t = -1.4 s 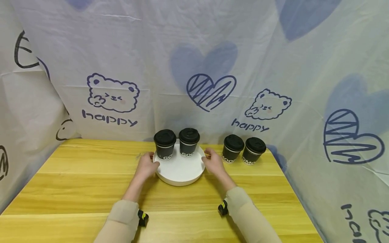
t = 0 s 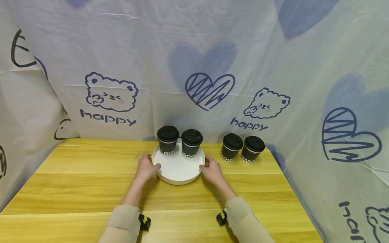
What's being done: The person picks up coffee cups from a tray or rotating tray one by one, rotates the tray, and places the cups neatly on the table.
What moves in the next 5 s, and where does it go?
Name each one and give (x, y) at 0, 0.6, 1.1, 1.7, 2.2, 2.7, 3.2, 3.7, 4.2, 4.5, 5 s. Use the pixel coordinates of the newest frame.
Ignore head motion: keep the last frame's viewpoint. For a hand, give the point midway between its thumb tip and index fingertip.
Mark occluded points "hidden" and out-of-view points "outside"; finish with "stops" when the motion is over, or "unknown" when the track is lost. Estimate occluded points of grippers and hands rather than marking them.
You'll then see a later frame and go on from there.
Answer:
black lidded coffee cup: (191, 143) (192, 144) (193, 146) (195, 147) (195, 149) (196, 150) (196, 151) stops
black lidded coffee cup: (168, 140) (169, 139) (172, 138) (174, 138) (176, 137) (177, 137) (179, 137) (181, 137) stops

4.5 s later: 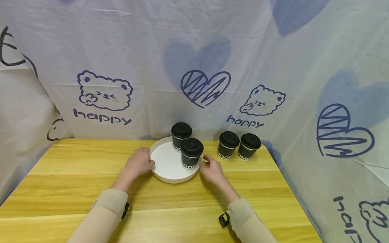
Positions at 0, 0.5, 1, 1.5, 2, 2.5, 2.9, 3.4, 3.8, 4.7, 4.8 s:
black lidded coffee cup: (191, 153) (191, 153) (192, 152) (192, 153) (192, 152) (192, 153) (193, 151) (195, 149) (197, 148) (206, 150) (208, 150)
right hand: (201, 157) (201, 155) (197, 155) (191, 152) (191, 151) (190, 151) (191, 150) (192, 147) (195, 147) (205, 149) (206, 150)

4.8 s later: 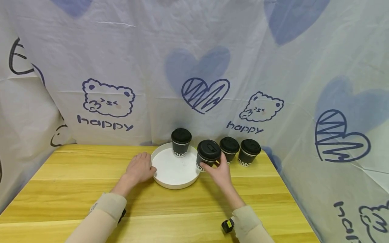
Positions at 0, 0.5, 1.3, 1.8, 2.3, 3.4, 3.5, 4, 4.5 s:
black lidded coffee cup: (208, 155) (211, 157) (219, 161) (226, 164) (233, 166) (252, 166) (253, 166) (260, 167) (261, 168)
right hand: (206, 154) (210, 156) (216, 160) (223, 162) (230, 164) (247, 164) (249, 164) (256, 165) (258, 166)

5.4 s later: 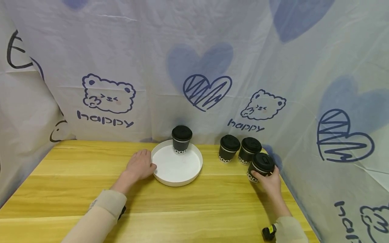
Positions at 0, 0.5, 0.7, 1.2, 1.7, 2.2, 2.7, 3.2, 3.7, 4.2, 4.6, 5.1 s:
right hand: (259, 165) (263, 159) (263, 155) (250, 148) (229, 149) (213, 152) (203, 158) (199, 161) (199, 160) (199, 162) (199, 163) (202, 158)

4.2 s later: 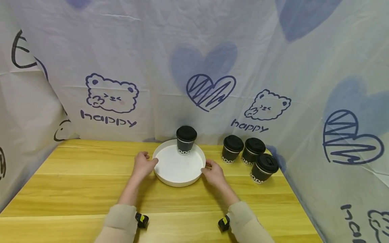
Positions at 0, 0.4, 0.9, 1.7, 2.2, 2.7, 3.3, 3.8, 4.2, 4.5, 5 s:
black lidded coffee cup: (186, 140) (186, 139) (187, 140) (191, 144) (192, 144) (195, 146) (196, 147) (197, 149) (198, 150) (198, 151) (199, 153)
left hand: (152, 155) (155, 159) (154, 160) (154, 156) (154, 157) (154, 161) (156, 163) (156, 159) (156, 157) (156, 159) (156, 162)

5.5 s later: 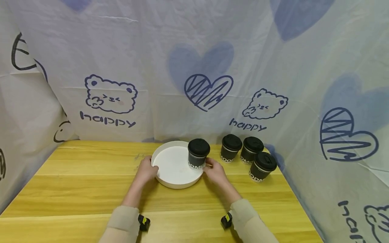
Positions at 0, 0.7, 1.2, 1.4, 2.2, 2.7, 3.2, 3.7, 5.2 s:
black lidded coffee cup: (198, 153) (198, 155) (198, 157) (198, 158) (198, 157) (198, 157) (198, 157) (197, 157) (213, 157)
right hand: (202, 161) (202, 162) (202, 164) (204, 162) (198, 156) (196, 155) (195, 155) (194, 155) (211, 155)

